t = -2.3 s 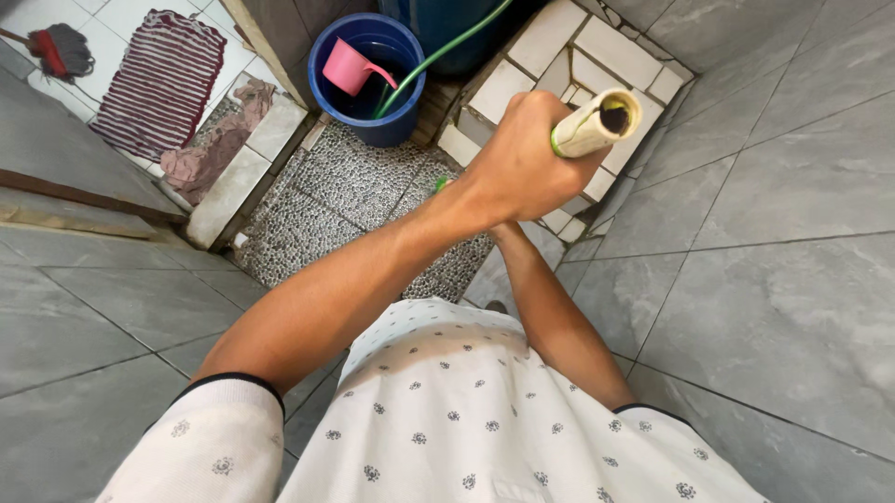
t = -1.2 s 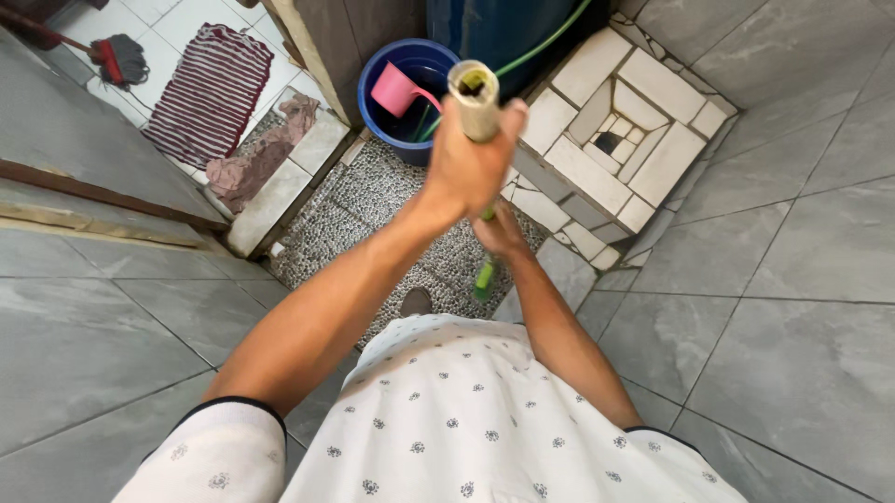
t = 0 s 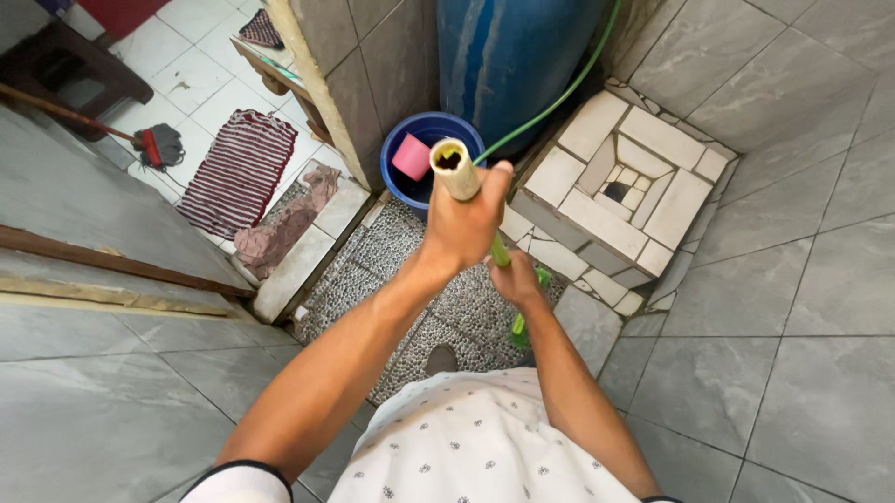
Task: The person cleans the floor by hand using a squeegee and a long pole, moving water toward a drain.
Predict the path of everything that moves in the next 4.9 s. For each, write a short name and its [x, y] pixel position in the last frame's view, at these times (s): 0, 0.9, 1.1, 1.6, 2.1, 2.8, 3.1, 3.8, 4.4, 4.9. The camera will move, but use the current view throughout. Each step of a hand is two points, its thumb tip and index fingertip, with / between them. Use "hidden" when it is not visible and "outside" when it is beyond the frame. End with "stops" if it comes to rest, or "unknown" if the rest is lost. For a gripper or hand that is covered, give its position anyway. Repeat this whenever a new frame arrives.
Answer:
green long-handled floor squeegee brush: [498, 250] [481, 252] [494, 233] [511, 232] [539, 264] [546, 260] [543, 249] [568, 264] [601, 250] [708, 285]
left hand: [513, 168]/[496, 213] [551, 234]/[517, 270] [521, 164]/[499, 214] [563, 193]/[547, 223] [645, 252]/[594, 275] [657, 256]/[608, 282] [571, 176]/[540, 224] [617, 205]/[583, 246] [691, 208]/[641, 240] [839, 281]/[794, 283]
right hand: [479, 257]/[485, 247] [480, 243]/[460, 244] [482, 242]/[480, 246] [480, 241]/[480, 247] [492, 244]/[486, 251] [498, 247]/[492, 251] [526, 263]/[523, 267] [539, 272]/[537, 277] [564, 253]/[563, 253] [656, 274]/[653, 274]

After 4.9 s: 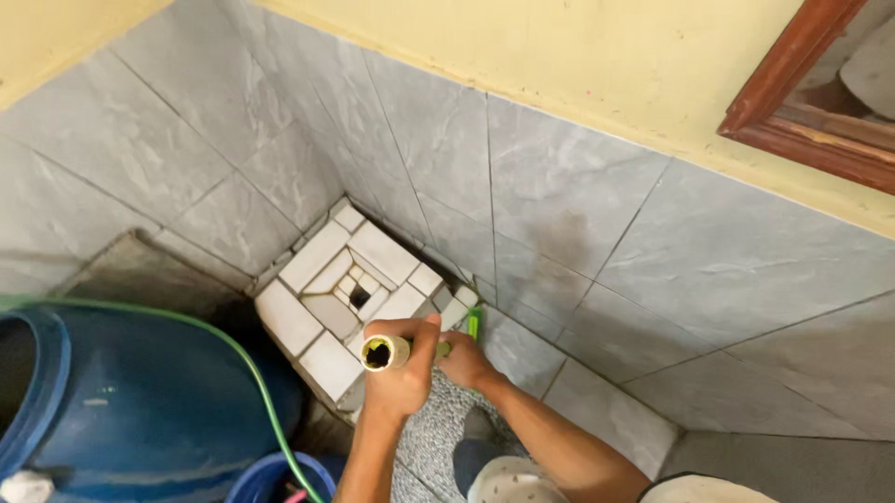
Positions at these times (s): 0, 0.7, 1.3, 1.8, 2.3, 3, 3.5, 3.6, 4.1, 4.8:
green long-handled floor squeegee brush: [442, 348] [457, 299] [442, 268] [434, 263] [445, 308] [447, 343] [446, 342] [450, 336] [447, 323] [446, 303]
left hand: [437, 322]/[437, 344] [448, 246]/[439, 275] [478, 234]/[442, 254] [385, 200]/[358, 217] [393, 239]/[362, 247] [401, 296]/[372, 301] [409, 293]/[378, 293] [406, 281]/[374, 281] [431, 288]/[403, 294] [432, 283]/[411, 296]
right hand: [433, 353]/[433, 351] [452, 314]/[454, 311] [436, 281]/[441, 280] [454, 280]/[463, 279] [477, 328]/[484, 330] [477, 350]/[482, 350] [471, 356]/[478, 356] [480, 353]/[485, 353] [464, 327]/[479, 329] [455, 314]/[469, 319]

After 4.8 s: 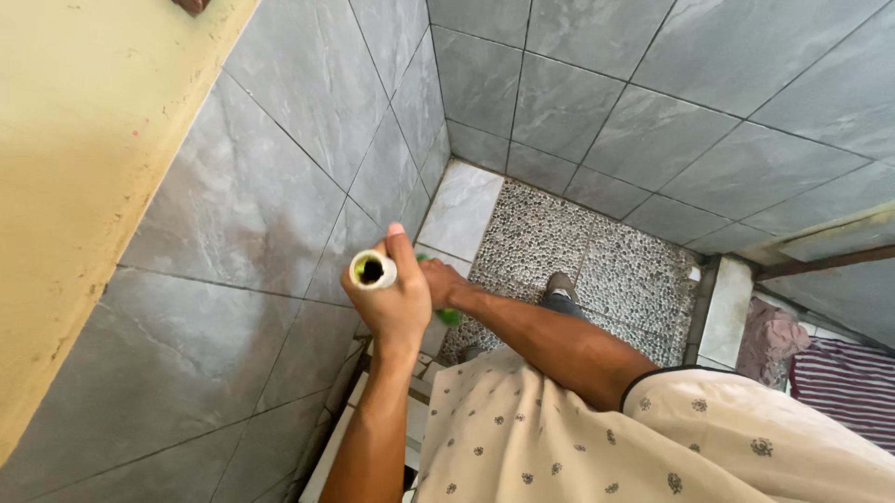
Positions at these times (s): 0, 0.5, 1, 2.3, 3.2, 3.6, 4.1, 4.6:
green long-handled floor squeegee brush: [406, 279] [417, 291] [411, 284] [422, 260] [443, 129] [509, 100] [495, 91] [486, 63]
left hand: [396, 234]/[414, 267] [414, 239]/[428, 281] [373, 260]/[399, 299] [433, 225]/[438, 255] [462, 68]/[445, 100] [530, 26]/[515, 56] [549, 21]/[526, 50] outside/[515, 26]
right hand: [411, 297]/[413, 285] [406, 307]/[405, 295] [417, 289]/[408, 282] [414, 265]/[423, 261] [429, 156]/[436, 159] [487, 129]/[493, 137] [472, 118]/[480, 120] [469, 94]/[467, 104]

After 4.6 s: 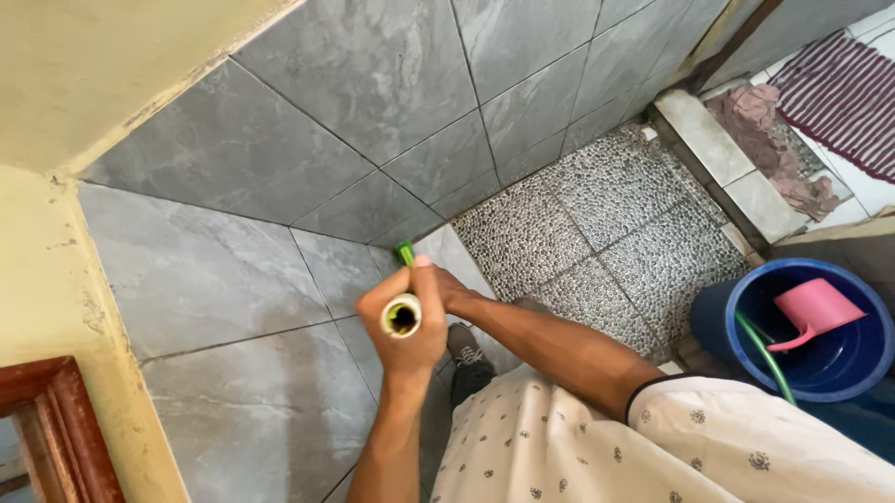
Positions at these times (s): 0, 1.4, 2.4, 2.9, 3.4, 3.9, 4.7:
green long-handled floor squeegee brush: [407, 291] [408, 281] [422, 267] [425, 265] [426, 276] [423, 263] [429, 268]
left hand: [422, 259]/[425, 295] [411, 233]/[416, 274] [332, 261]/[345, 308] [377, 248]/[389, 292] [429, 233]/[435, 272] [378, 247]/[394, 289] [415, 233]/[426, 275]
right hand: [404, 291]/[409, 294] [399, 288]/[400, 281] [437, 268]/[436, 268] [432, 272]/[430, 271] [421, 278]/[418, 273] [427, 268]/[423, 266] [422, 277]/[424, 274]

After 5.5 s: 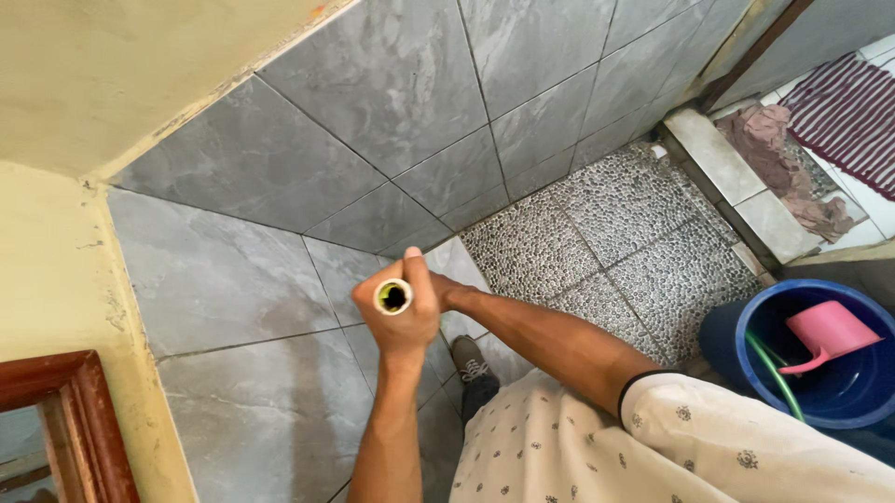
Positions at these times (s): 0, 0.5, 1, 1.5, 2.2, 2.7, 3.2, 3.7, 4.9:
green long-handled floor squeegee brush: [403, 295] [406, 285] [430, 273] [443, 268] [437, 258] [410, 272] [419, 264] [432, 269] [432, 275]
left hand: [407, 252]/[414, 287] [374, 263]/[392, 303] [357, 257]/[368, 302] [364, 248]/[372, 290] [357, 239]/[365, 282] [385, 230]/[395, 266] [401, 223]/[410, 261] [345, 256]/[358, 299] [362, 257]/[369, 302]
right hand: [398, 302]/[393, 293] [411, 296]/[408, 293] [447, 277]/[441, 276] [452, 273]/[452, 274] [452, 262]/[449, 263] [413, 286]/[409, 281] [414, 279]/[415, 273] [447, 275]/[444, 275] [439, 279]/[441, 280]

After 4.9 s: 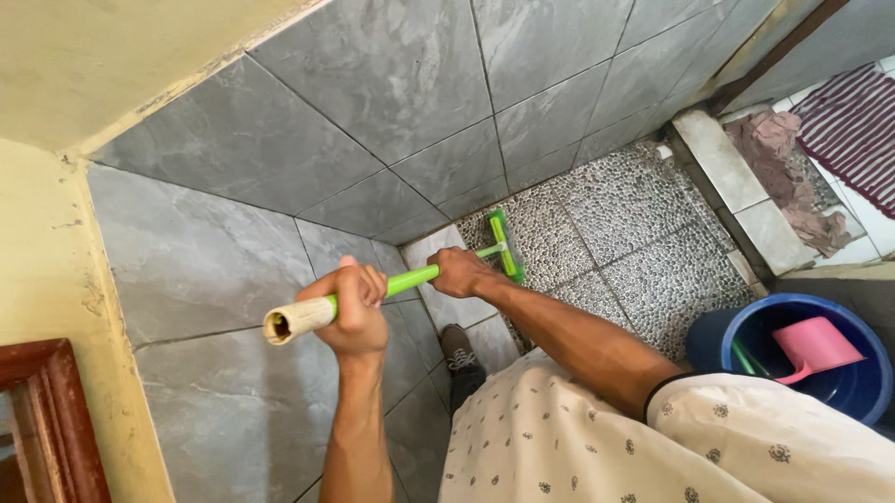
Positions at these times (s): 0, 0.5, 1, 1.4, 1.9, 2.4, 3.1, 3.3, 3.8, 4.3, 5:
green long-handled floor squeegee brush: [422, 275] [417, 302] [393, 350] [415, 384] [435, 386] [446, 368] [453, 376] [455, 390] [441, 364] [440, 376] [449, 381]
left hand: [347, 260]/[352, 307] [380, 286]/[393, 326] [391, 350]/[398, 387] [338, 403]/[358, 445] [414, 413]/[423, 442] [449, 415]/[447, 441] [473, 481]/[446, 462] outside/[445, 452] [365, 486]/[429, 434] [318, 472]/[399, 420] [313, 492]/[406, 435]
right hand: [430, 275]/[432, 276] [416, 305]/[417, 300] [397, 356]/[392, 340] [421, 355]/[430, 343] [444, 356]/[443, 347] [426, 367]/[425, 343] [426, 369]/[421, 357] [457, 357]/[462, 347] [432, 353]/[441, 340] [440, 350]/[448, 340] [453, 350]/[456, 339]

